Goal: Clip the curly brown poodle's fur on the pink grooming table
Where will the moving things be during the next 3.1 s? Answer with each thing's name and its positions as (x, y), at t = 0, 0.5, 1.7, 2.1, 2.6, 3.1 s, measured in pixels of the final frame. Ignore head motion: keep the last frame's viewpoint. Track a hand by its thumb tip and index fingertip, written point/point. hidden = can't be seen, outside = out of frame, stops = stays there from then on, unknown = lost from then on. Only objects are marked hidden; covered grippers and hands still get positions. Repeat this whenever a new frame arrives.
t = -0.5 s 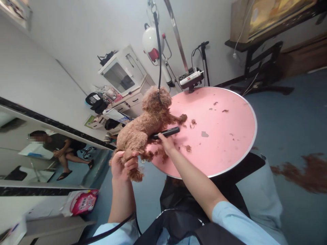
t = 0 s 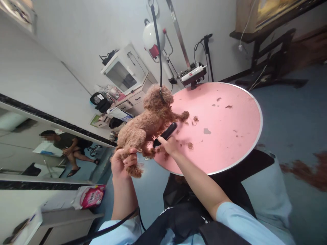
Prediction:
black and silver electric hair clipper: (165, 135) (170, 138) (176, 132) (181, 125) (180, 125) (174, 128)
curly brown poodle: (145, 127) (145, 129) (139, 130) (137, 129) (140, 128) (141, 130)
left hand: (127, 152)/(127, 151) (130, 152)/(131, 152) (133, 149)/(135, 150) (132, 149)/(133, 149) (133, 152)/(136, 154) (132, 152)/(135, 155)
right hand: (158, 136)/(159, 138) (160, 138)/(160, 136) (177, 126)/(176, 128) (178, 121)/(178, 123) (177, 122)/(177, 123) (172, 123)/(174, 125)

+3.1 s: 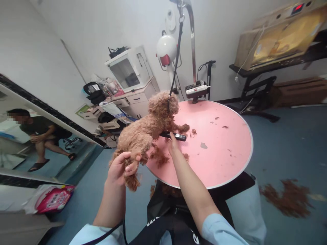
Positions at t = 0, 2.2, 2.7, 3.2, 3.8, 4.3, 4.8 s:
black and silver electric hair clipper: (173, 136) (173, 139) (175, 112) (178, 110) (181, 110) (195, 114) (185, 117)
curly brown poodle: (145, 132) (151, 131) (156, 133) (158, 136) (165, 130) (171, 131) (169, 129)
left hand: (131, 154)/(135, 157) (142, 159)/(146, 161) (163, 157)/(169, 164) (172, 120)/(177, 120) (185, 128)/(188, 131) (197, 138)/(196, 134) (192, 147)/(194, 135)
right hand: (173, 131)/(173, 133) (170, 134)/(173, 136) (171, 118)/(173, 113) (172, 115)/(174, 114) (177, 118)/(180, 115) (187, 122)/(191, 119) (180, 125)/(185, 122)

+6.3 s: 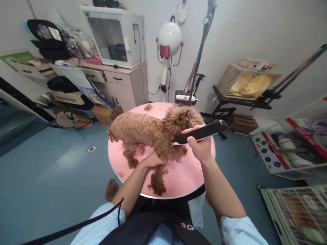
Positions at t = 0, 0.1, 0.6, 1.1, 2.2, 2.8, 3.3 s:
black and silver electric hair clipper: (200, 133) (195, 133) (196, 137) (186, 141) (170, 149) (183, 147) (214, 149)
left hand: (169, 161)/(172, 147) (169, 161)/(172, 146) (170, 162)/(173, 148) (167, 163)/(171, 154) unknown
right hand: (182, 137)/(182, 134) (181, 137)/(181, 134) (184, 140)/(184, 138) (175, 146)/(177, 141) (163, 157)/(168, 153) (176, 149)/(178, 146) (210, 150)/(203, 145)

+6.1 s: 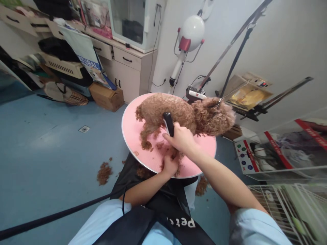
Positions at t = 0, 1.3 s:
black and silver electric hair clipper: (170, 128) (211, 135)
left hand: (179, 153)/(178, 154) (179, 163)/(176, 164)
right hand: (166, 134)/(174, 129) (199, 141)/(197, 134)

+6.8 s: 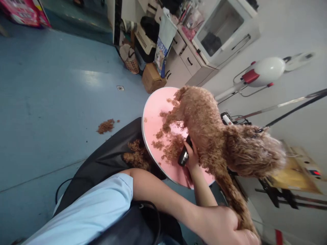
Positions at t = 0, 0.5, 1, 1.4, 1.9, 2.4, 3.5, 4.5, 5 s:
black and silver electric hair clipper: hidden (181, 152) (215, 193) (217, 144) (183, 137) (179, 142) (181, 146) (145, 187) (160, 180)
curly brown poodle: (213, 135) (213, 134) (219, 132) (210, 129) (208, 132) (211, 134) (213, 137) (229, 141) (229, 141)
left hand: (256, 242)/outside (247, 241)/outside (182, 200)/(180, 207) (174, 188)/(172, 187) (173, 187)/(174, 182) (170, 187)/(170, 185) (170, 186)/(171, 182) (133, 168)/(134, 162) unknown

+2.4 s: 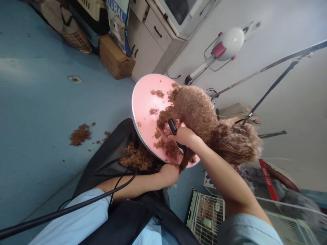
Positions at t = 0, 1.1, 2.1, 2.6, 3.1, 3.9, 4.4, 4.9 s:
black and silver electric hair clipper: (176, 133) (178, 137) (158, 181) (166, 168) (185, 173) (202, 156) (204, 147) (216, 162)
curly brown poodle: (205, 124) (209, 128) (222, 128) (222, 128) (222, 128) (220, 130) (233, 126) (229, 129)
left hand: (178, 172)/(176, 169) (178, 171)/(176, 167) (140, 170)/(138, 164) unknown
right hand: (170, 132)/(179, 130) (174, 138)/(182, 136) (160, 171)/(153, 179) (174, 158)/(168, 155) (191, 170)/(185, 167) (190, 158)/(189, 154) (198, 146)/(195, 146) (198, 150)/(207, 147)

